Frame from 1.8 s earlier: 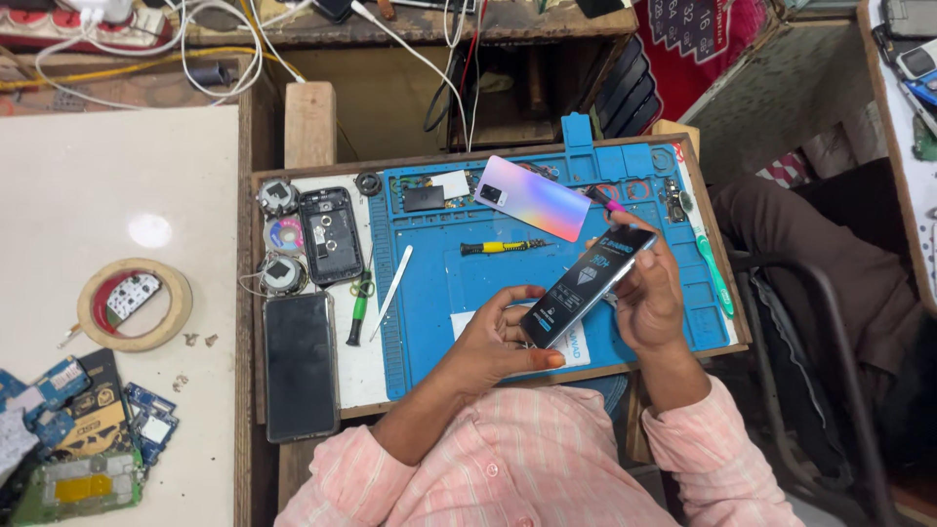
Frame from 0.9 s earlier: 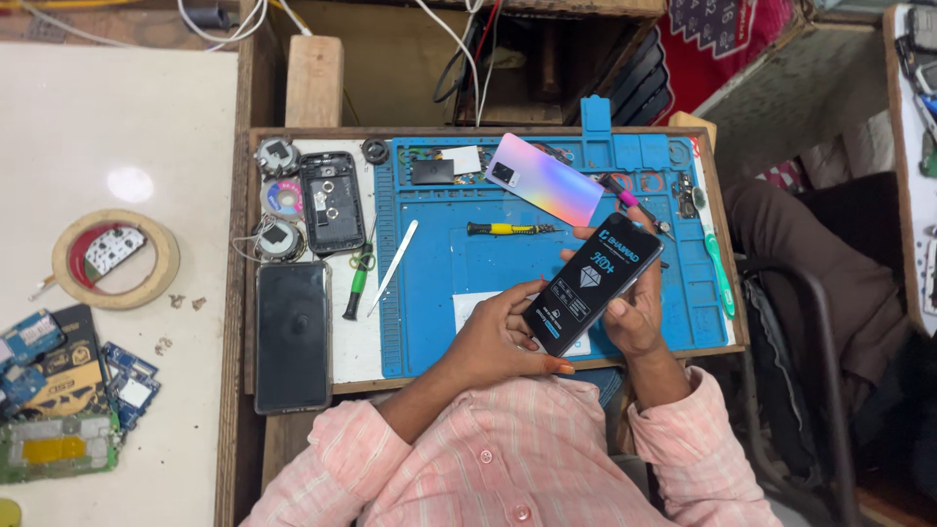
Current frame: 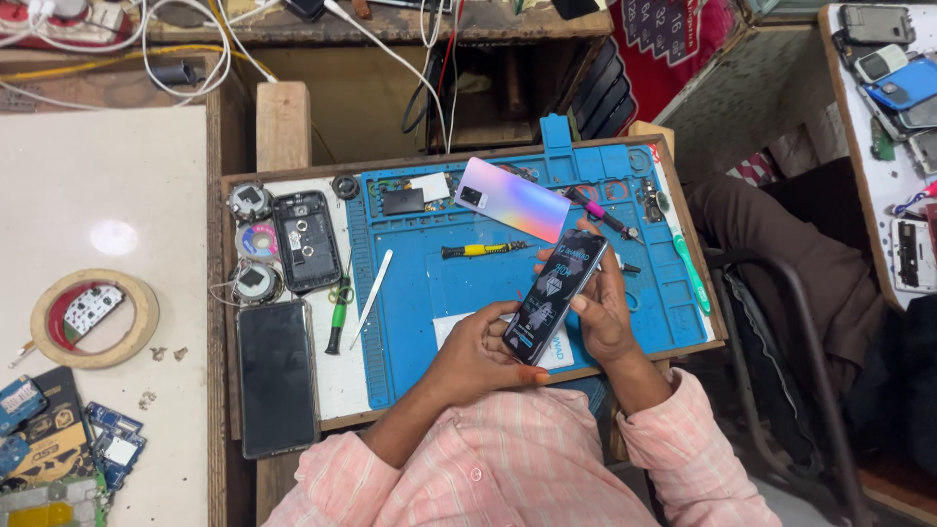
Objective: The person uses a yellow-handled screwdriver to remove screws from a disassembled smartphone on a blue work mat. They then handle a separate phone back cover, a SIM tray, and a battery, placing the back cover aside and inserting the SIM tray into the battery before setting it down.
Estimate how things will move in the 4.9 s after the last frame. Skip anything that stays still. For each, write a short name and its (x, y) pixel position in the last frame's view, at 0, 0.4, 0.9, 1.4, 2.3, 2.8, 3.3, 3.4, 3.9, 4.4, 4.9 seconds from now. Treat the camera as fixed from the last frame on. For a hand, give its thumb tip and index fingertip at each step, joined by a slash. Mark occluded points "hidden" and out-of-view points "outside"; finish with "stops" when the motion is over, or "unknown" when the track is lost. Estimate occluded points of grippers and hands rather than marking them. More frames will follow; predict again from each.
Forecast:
backless smartphone with printed screen film: (555, 296) (556, 297) (543, 286) (533, 282) (527, 281) (524, 281) (520, 280) (520, 282) (520, 286) (522, 288) (525, 296)
left hand: (539, 375)/(523, 306) (551, 385)/(522, 299) (547, 364)/(498, 289) (536, 358)/(488, 285) (532, 355)/(484, 281) (530, 350)/(482, 269) (530, 360)/(482, 267) (528, 366)/(488, 267) (521, 374)/(496, 271) (519, 374)/(501, 271) (513, 382)/(508, 282)
right hand: (576, 302)/(581, 222) (603, 312)/(580, 216) (562, 302)/(561, 230) (563, 281)/(554, 247) (525, 320)/(555, 243) (521, 324)/(556, 242) (544, 316)/(545, 241) (553, 316)/(545, 235) (563, 306)/(548, 211) (560, 301)/(553, 213) (581, 287)/(566, 223)

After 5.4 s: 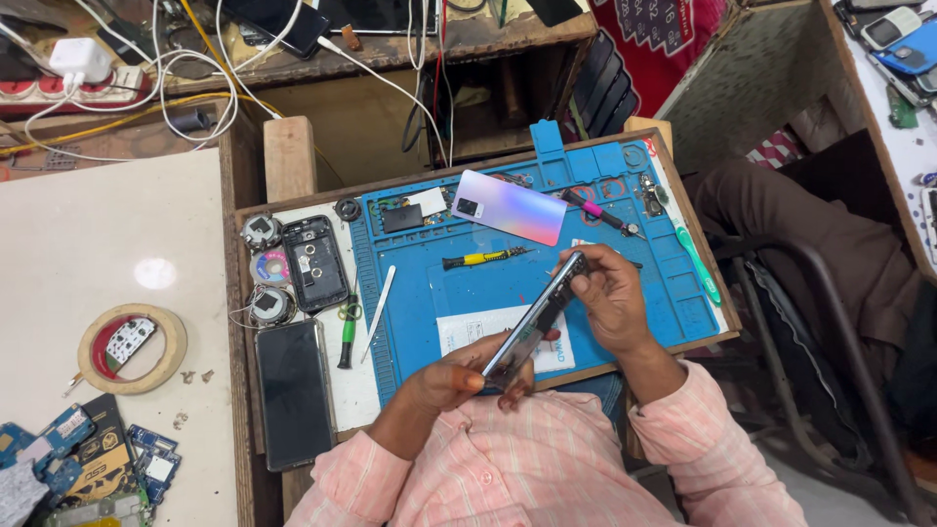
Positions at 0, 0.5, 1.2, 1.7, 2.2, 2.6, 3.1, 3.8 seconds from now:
backless smartphone with printed screen film: (533, 321) (536, 337) (543, 330) (577, 337) (563, 301) (554, 295) (585, 287) (584, 288)
left hand: (474, 385)/(551, 336) (457, 358)/(545, 337) (485, 388)/(556, 357) (553, 427)/(559, 323) (545, 383)/(519, 279) (523, 343)/(511, 267) (504, 333)/(528, 286) (535, 349)/(515, 307)
right hand: (575, 281)/(566, 256) (582, 282)/(572, 275) (581, 292)/(572, 282) (628, 310)/(609, 286) (623, 297)/(615, 231) (600, 294)/(608, 267) (635, 282)/(632, 261) (637, 252)/(621, 239)

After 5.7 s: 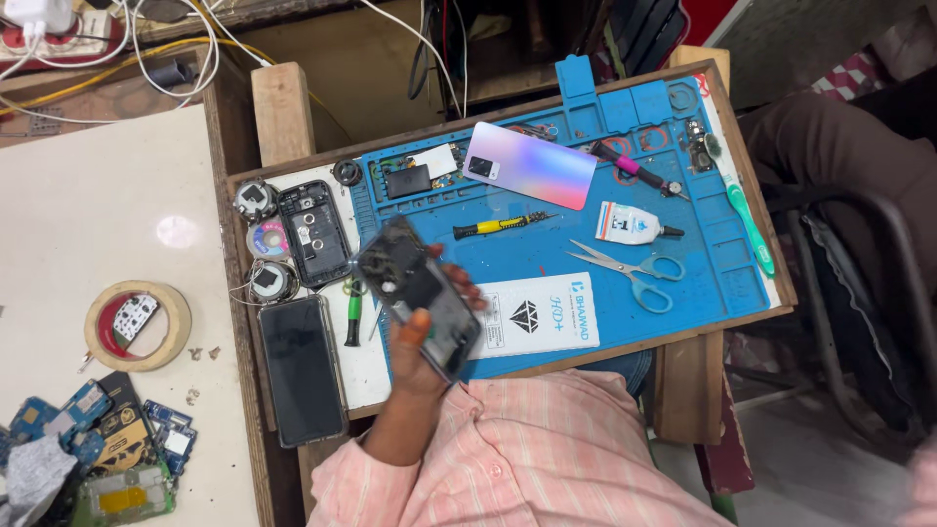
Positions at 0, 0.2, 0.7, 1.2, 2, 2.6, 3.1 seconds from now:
backless smartphone with printed screen film: (419, 297) (481, 307) (469, 293) (498, 293) (528, 316) (480, 289) (496, 295)
iridescent pink-purple phone back cover: (530, 165) (530, 165) (530, 165) (530, 165) (588, 118) (629, 159) (644, 162)
left hand: (426, 315)/(438, 249) (493, 331)/(500, 267) (473, 294)/(496, 253) (502, 294)/(522, 253) (536, 343)/(560, 281) (448, 283)/(511, 250) (463, 284)/(528, 259)
right hand: (782, 83)/(847, 6) (732, 71)/(788, 5) (787, 73)/(859, 3) (737, 196)/(803, 151) (596, 166)/(616, 106) (608, 197)/(618, 173) (565, 187)/(572, 181)

